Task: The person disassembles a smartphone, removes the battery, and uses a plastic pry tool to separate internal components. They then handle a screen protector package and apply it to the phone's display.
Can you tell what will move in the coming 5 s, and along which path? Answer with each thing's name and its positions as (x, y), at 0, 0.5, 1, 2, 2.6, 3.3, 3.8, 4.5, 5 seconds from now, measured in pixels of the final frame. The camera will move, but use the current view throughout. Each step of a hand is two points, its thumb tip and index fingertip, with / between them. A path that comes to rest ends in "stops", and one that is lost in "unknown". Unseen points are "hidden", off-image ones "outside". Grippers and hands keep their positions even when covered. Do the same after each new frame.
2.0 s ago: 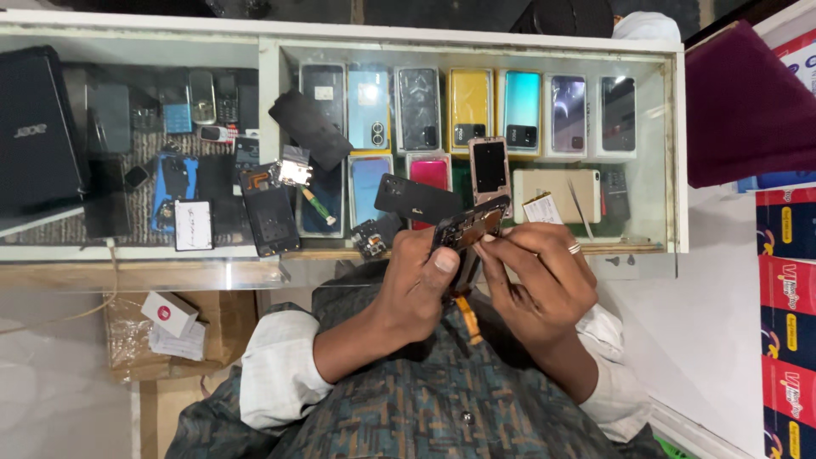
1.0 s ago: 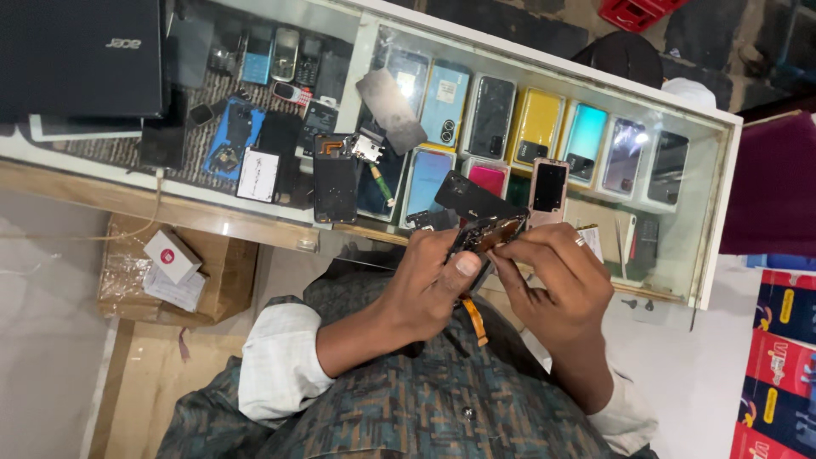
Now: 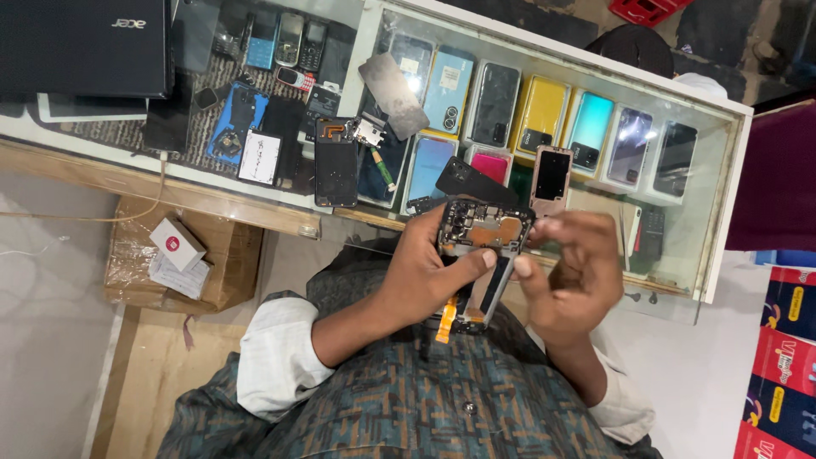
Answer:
opened smartphone with cracked black screen: (477, 265) (477, 272) (477, 269) (448, 209) (438, 195) (454, 194) (443, 191) (440, 193) (451, 233)
left hand: (491, 254)/(496, 230) (494, 257)/(504, 241) (495, 251)/(501, 234) (382, 151)/(472, 148) (367, 144)/(455, 129) (405, 152)/(444, 123) (431, 163)/(413, 124) (403, 154)/(420, 133) (413, 189)/(449, 164)
right hand: (520, 252)/(543, 229) (527, 253)/(515, 232) (523, 247)/(513, 228) (499, 245)/(514, 221) (477, 263)/(483, 265) (459, 266)/(477, 235) (470, 249)/(470, 226) (493, 238)/(457, 200) (495, 287)/(445, 255)

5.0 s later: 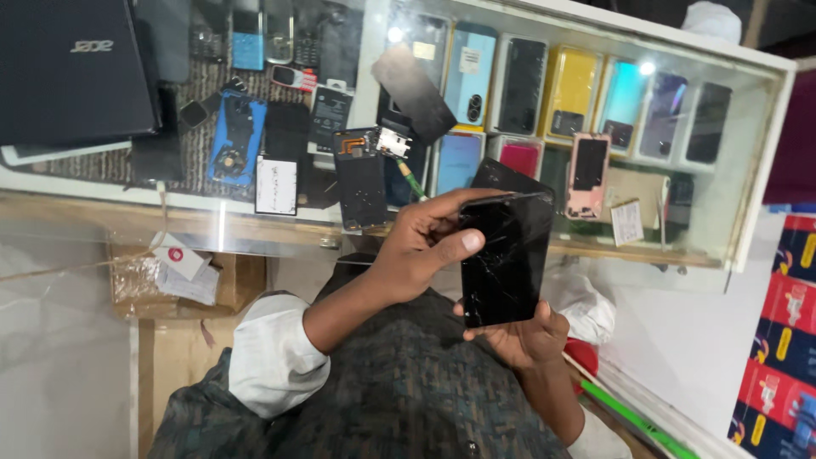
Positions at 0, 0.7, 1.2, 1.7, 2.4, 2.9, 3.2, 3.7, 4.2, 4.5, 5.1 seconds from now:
opened smartphone with cracked black screen: (505, 259) (429, 355) (378, 355) (360, 287) (390, 250) (475, 280) (495, 280) (474, 280) (473, 307) (462, 317) (485, 342)
black and yellow MEIBO screen protector card: (413, 93) (413, 93) (413, 93) (421, 89) (500, 49) (567, 182) (635, 169) (686, 195) (697, 276) (672, 378) (594, 431)
left hand: (477, 236)/(505, 194) (385, 304)/(453, 265) (313, 316)/(384, 262) (297, 226)/(373, 195) (321, 197)/(392, 160) (414, 233)/(469, 190) (437, 219)/(512, 187) (416, 205)/(507, 189) (424, 238)/(521, 222) (402, 282)/(508, 233) (435, 330)/(526, 262)
right hand: (547, 301)/(488, 268) (472, 358)/(462, 332) (448, 260)/(465, 231) (426, 104)/(432, 87) (496, 66)/(507, 65) (553, 206)/(537, 194) (565, 195)/(571, 174) (579, 218)/(594, 202) (576, 243)/(599, 240) (538, 272)/(560, 260) (544, 324)/(561, 307)

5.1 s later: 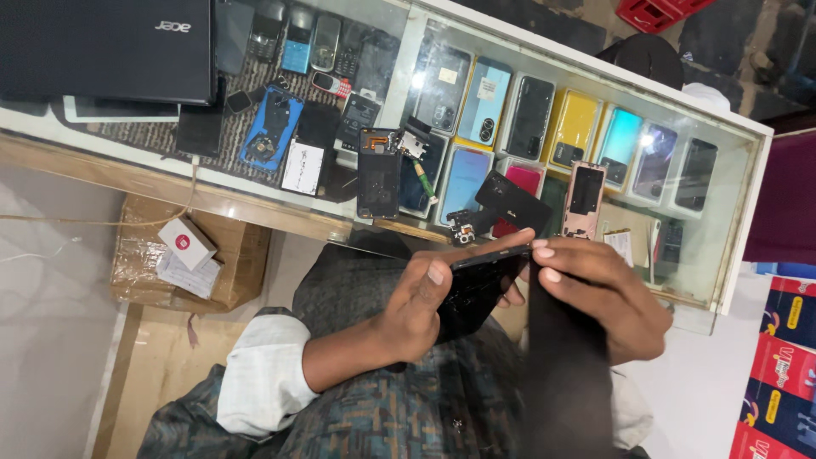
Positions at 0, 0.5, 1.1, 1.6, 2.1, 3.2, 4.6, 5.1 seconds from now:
opened smartphone with cracked black screen: (477, 293) (500, 295) (509, 281) (507, 266) (511, 257) (494, 257) (485, 264) (494, 271)
black and yellow MEIBO screen protector card: (569, 370) (613, 386) (676, 384) (672, 363) (642, 341) (714, 317) (675, 250) (659, 241)
left hand: (436, 262)/(521, 235) (464, 265)/(538, 233) (483, 242)/(546, 215) (481, 221)/(543, 198) (496, 214)/(545, 198) (476, 202)/(525, 231) (462, 199)/(520, 225) (477, 205)/(534, 234)
right hand: (532, 283)/(548, 268) (557, 275)/(572, 260) (564, 243)/(576, 238) (551, 243)/(574, 223) (565, 233)/(574, 212) (557, 211)/(560, 211) (535, 203)/(542, 202) (544, 214)/(548, 208)

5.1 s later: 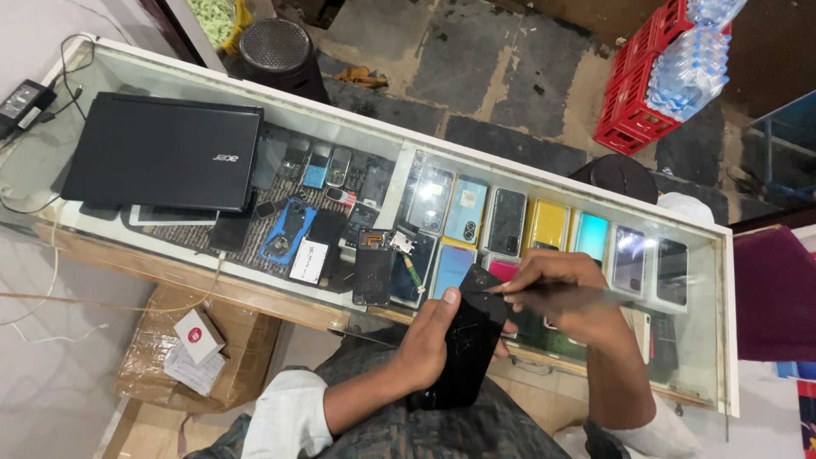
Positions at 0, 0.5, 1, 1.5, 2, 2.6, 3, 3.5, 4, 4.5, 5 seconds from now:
opened smartphone with cracked black screen: (468, 349) (461, 350) (458, 348) (459, 351) (458, 349) (464, 350) (459, 345) (454, 349) (447, 351) (444, 350) (450, 344)
black and yellow MEIBO screen protector card: (561, 300) (527, 233) (502, 226) (524, 234) (546, 239) (542, 236) (557, 231) (562, 229) (564, 238) (541, 228) (579, 251)
left hand: (447, 288)/(505, 317) (437, 287)/(490, 310) (432, 279)/(493, 309) (434, 282)/(493, 297) (436, 279)/(491, 289) (446, 277)/(499, 298) (433, 277)/(490, 287) (423, 278)/(488, 289) (412, 281)/(480, 288) (411, 281)/(470, 277) (418, 274)/(481, 279)
right hand: (510, 298)/(511, 291) (507, 293)/(507, 277) (498, 294)/(497, 282) (505, 298)/(499, 280) (506, 293)/(501, 270) (512, 294)/(507, 271) (507, 286)/(505, 266) (504, 285)/(509, 275) (497, 292)/(502, 280) (490, 292)/(495, 267) (505, 295)/(511, 284)

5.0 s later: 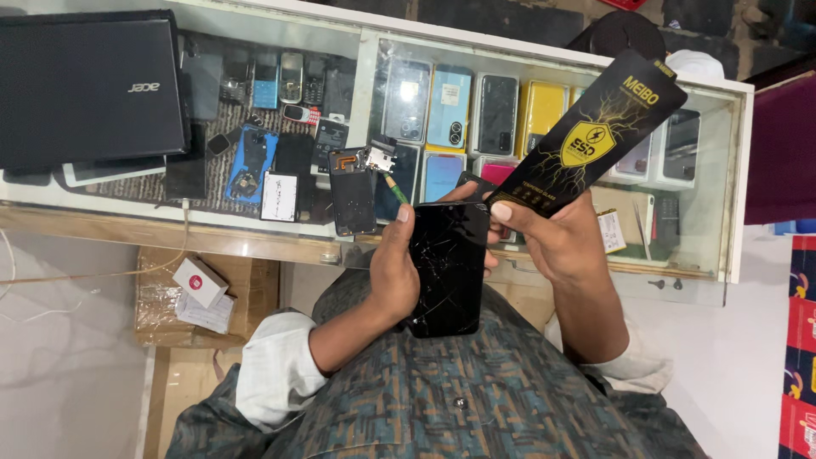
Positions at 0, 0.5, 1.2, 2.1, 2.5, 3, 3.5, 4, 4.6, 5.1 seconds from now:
opened smartphone with cracked black screen: (447, 269) (450, 269) (449, 274) (468, 272) (458, 277) stops
black and yellow MEIBO screen protector card: (587, 143) (586, 153) (580, 170) (585, 159) (570, 163) (555, 170) (561, 185) (560, 193) (559, 206) (571, 177)
left hand: (400, 200)/(474, 191) (405, 200)/(475, 188) (405, 205)/(475, 196) (488, 254)/(478, 194) (469, 243)/(458, 208) (472, 240)/(463, 212) (472, 232)/(463, 210) (467, 227)/(463, 210) (458, 227)/(457, 213) (455, 226)/(458, 211)
right hand: (503, 207)/(509, 192) (500, 216)/(505, 197) (502, 228)/(506, 199) (501, 216)/(507, 201) (486, 218)/(494, 207) (486, 223)/(490, 210) (488, 230)/(488, 208) (486, 240)/(485, 216) (482, 252)/(486, 225) (486, 230)/(493, 213)

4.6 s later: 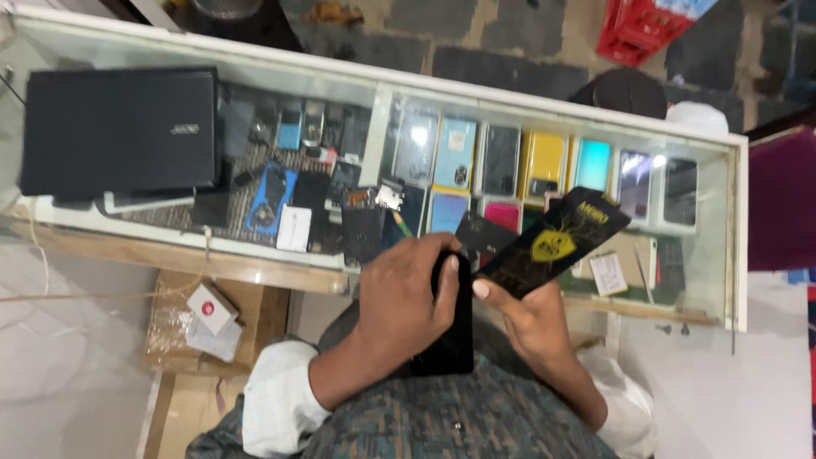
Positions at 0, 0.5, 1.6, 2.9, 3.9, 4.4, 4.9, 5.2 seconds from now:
opened smartphone with cracked black screen: (450, 314) (453, 310) (449, 307) (448, 304) (469, 321) (475, 322) (484, 321) (487, 323)
black and yellow MEIBO screen protector card: (552, 245) (561, 219) (547, 263) (536, 279) (602, 299) (557, 404) (620, 276) (628, 289)
left hand: (454, 260)/(453, 247) (451, 259)/(453, 245) (440, 244)/(445, 239) (436, 246)/(440, 237) (456, 279)/(463, 268) (464, 283)/(469, 273) (472, 288)/(481, 259) (474, 288)/(484, 262)
right hand: (480, 287)/(484, 261) (482, 265)/(489, 249) (477, 308)/(484, 303) (481, 319)/(485, 318) (494, 290)/(515, 278) (499, 288)/(508, 280) (508, 288)/(511, 278) (510, 292)/(513, 279)

